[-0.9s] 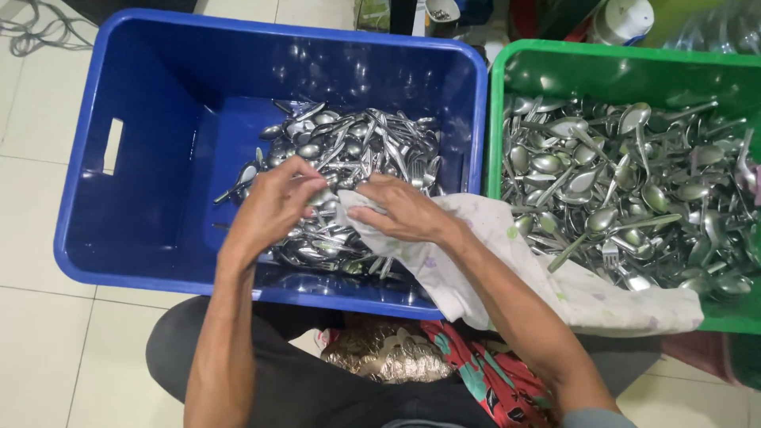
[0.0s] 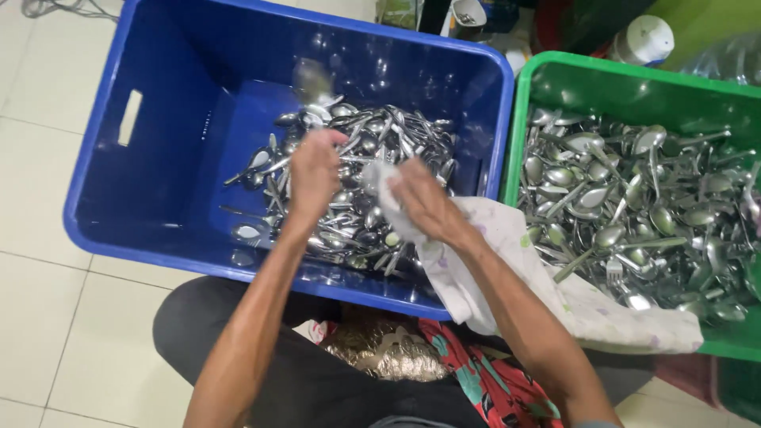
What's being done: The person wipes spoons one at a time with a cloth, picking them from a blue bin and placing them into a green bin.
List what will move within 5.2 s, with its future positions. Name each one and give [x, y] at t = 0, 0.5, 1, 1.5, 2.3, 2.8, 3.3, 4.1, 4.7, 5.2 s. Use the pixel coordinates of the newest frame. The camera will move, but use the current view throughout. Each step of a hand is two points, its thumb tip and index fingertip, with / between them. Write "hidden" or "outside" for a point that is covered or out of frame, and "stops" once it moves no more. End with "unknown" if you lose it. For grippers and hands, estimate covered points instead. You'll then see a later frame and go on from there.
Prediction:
metal spoon: [314, 101] [386, 166] [378, 168] [358, 144] hidden hidden hidden hidden hidden hidden
metal spoon: hidden hidden hidden hidden hidden hidden hidden hidden [354, 146] [383, 165]
left hand: [322, 142]/[349, 147] [373, 183]/[387, 200] [370, 192]/[384, 192] [361, 180]/[375, 176] [317, 141]/[320, 135] [344, 144]/[337, 142] [345, 152]/[338, 142] [298, 173]/[290, 166] [329, 185]/[348, 194] [367, 187]/[378, 205]
right hand: [390, 186]/[386, 195] [399, 152]/[401, 153] [385, 170]/[376, 158] [395, 201]/[391, 202] [404, 167]/[401, 156] [409, 155]/[403, 150] [403, 158]/[397, 154] [408, 153]/[400, 146] [426, 135]/[419, 117] [408, 141]/[413, 125]

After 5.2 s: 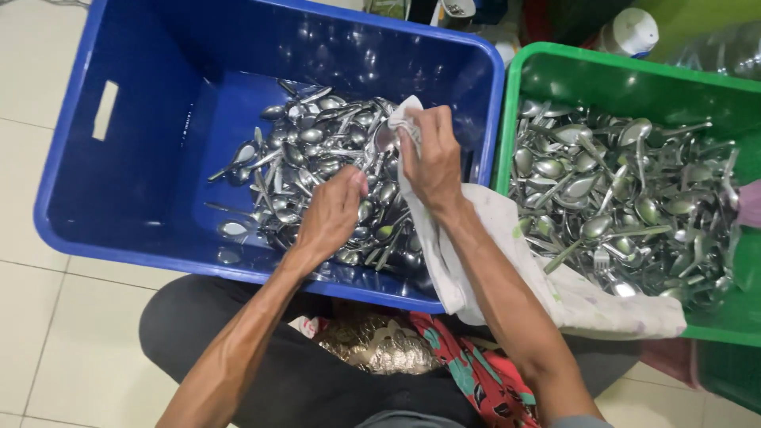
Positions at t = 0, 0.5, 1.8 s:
right hand: [400, 131]/[406, 114] [395, 137]/[400, 136] [393, 141]/[390, 140]

